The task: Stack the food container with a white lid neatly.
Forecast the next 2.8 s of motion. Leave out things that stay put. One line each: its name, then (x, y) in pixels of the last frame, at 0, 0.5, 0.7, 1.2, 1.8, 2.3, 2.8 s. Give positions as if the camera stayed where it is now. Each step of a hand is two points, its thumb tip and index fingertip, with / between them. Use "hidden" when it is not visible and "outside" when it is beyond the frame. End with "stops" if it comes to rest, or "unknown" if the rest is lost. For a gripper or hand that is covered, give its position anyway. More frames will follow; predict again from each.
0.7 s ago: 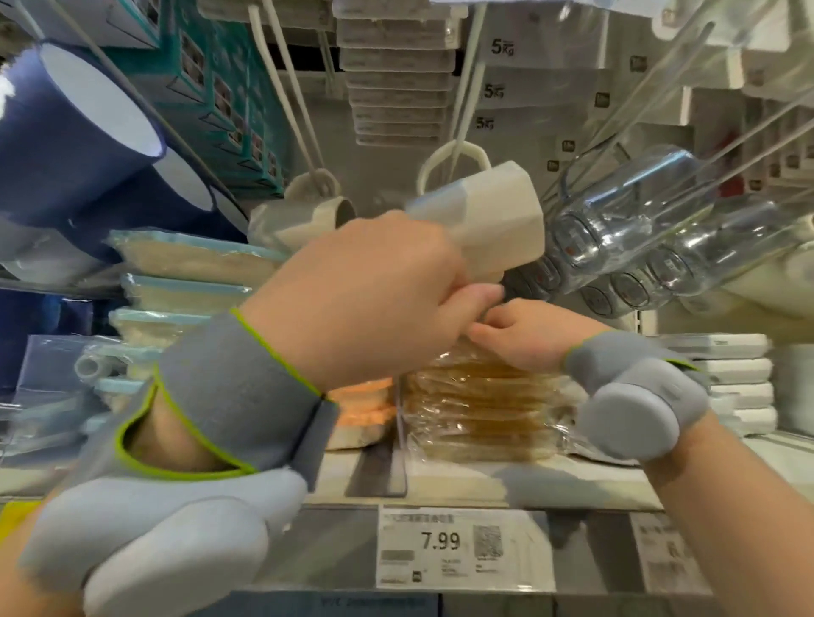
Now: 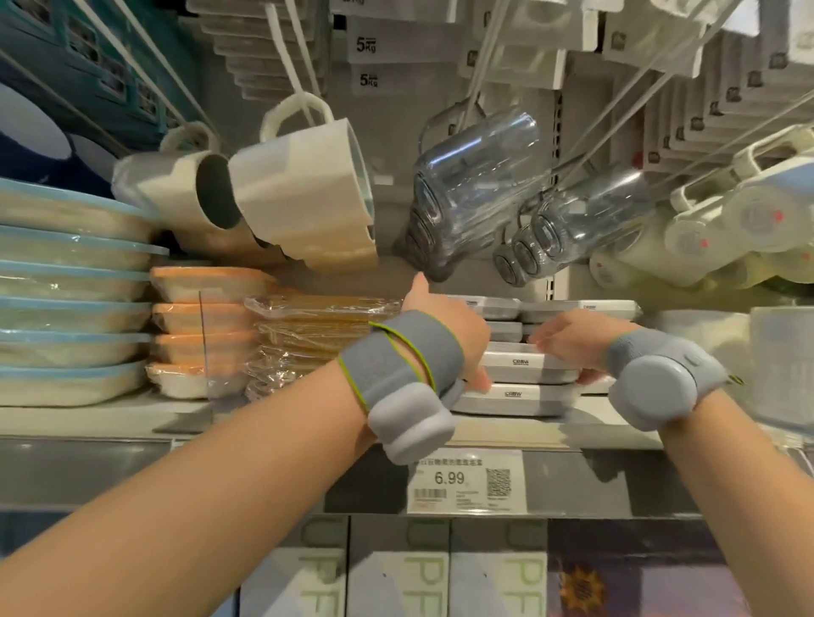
flat container with white lid: (521, 364) (604, 367) (650, 377) (650, 383) (636, 399) (622, 399) (649, 389)
flat container with white lid: (515, 399) (515, 399) (523, 404) (510, 405) (509, 403) (506, 394) (463, 391)
left hand: (493, 379)/(455, 356) (588, 397)/(593, 343) (599, 402)/(611, 353) (572, 404)/(550, 383) (571, 399)/(570, 367) (533, 398)/(520, 368) (424, 332)/(430, 281)
right hand: (542, 339)/(532, 347) (650, 342)/(644, 349) (605, 331)/(629, 359) (559, 329)/(535, 332) (577, 374)/(561, 378) (585, 387)/(554, 377) (434, 296)/(429, 321)

